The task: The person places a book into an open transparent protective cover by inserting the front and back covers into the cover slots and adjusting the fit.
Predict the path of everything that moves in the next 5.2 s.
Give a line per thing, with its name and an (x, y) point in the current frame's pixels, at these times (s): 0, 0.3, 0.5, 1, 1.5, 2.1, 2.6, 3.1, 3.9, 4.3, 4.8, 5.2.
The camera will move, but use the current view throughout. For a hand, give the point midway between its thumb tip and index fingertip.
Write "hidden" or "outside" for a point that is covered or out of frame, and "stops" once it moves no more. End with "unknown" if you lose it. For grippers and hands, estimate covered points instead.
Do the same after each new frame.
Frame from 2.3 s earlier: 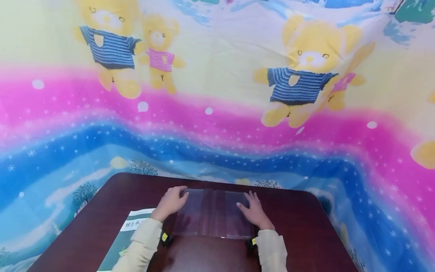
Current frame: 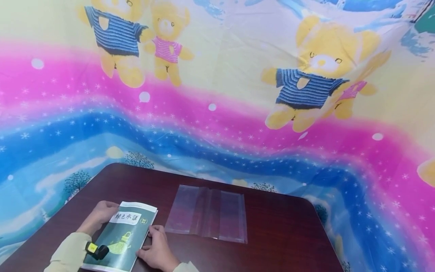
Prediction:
green paperback book: (121, 236) (120, 236) (119, 235) (119, 232) (120, 231) (122, 234) (125, 237) (140, 237) (174, 227) (190, 222) (207, 215) (216, 211)
right hand: (143, 239) (141, 239) (141, 238) (143, 231) (140, 232) (142, 238) (144, 240) (160, 239) (192, 225) (208, 220) (224, 213) (235, 209)

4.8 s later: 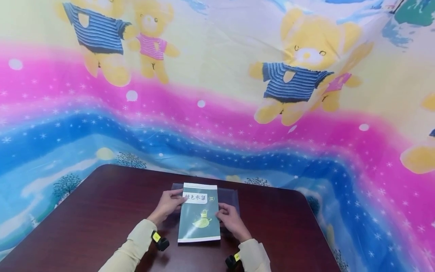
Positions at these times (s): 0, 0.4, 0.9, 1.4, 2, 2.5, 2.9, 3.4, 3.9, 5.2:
green paperback book: (200, 212) (209, 207) (218, 206) (219, 207) (219, 209) (220, 209) (220, 210) (220, 210) (220, 210) (218, 207)
left hand: (186, 195) (195, 193) (204, 192) (207, 193) (207, 196) (207, 197) (208, 198) (208, 205) (209, 203) (184, 203)
right hand: (217, 209) (228, 205) (234, 203) (236, 205) (235, 206) (236, 206) (236, 206) (236, 207) (237, 207) (235, 196)

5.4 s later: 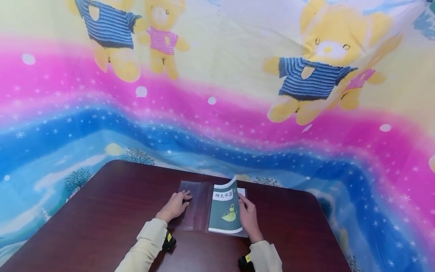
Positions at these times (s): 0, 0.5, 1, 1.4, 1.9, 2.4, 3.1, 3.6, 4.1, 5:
right hand: (242, 196) (238, 195) (233, 193) (227, 195) (221, 200) (213, 199) (210, 201) (210, 202) (208, 203) (206, 206)

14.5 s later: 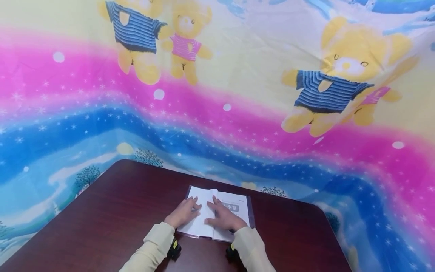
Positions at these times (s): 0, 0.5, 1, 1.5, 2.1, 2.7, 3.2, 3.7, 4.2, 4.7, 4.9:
green paperback book: (215, 214) (216, 215) (215, 215) (216, 215) (216, 214) (215, 213) (213, 211) (211, 210) (206, 210) stops
left hand: (202, 210) (202, 211) (202, 211) (202, 210) (203, 211) (201, 212) (202, 211) (203, 211) (198, 208) (198, 193) (197, 191)
right hand: (209, 212) (230, 211) (244, 218) (244, 219) (248, 205) (246, 203) (236, 195) (225, 193) (220, 197) stops

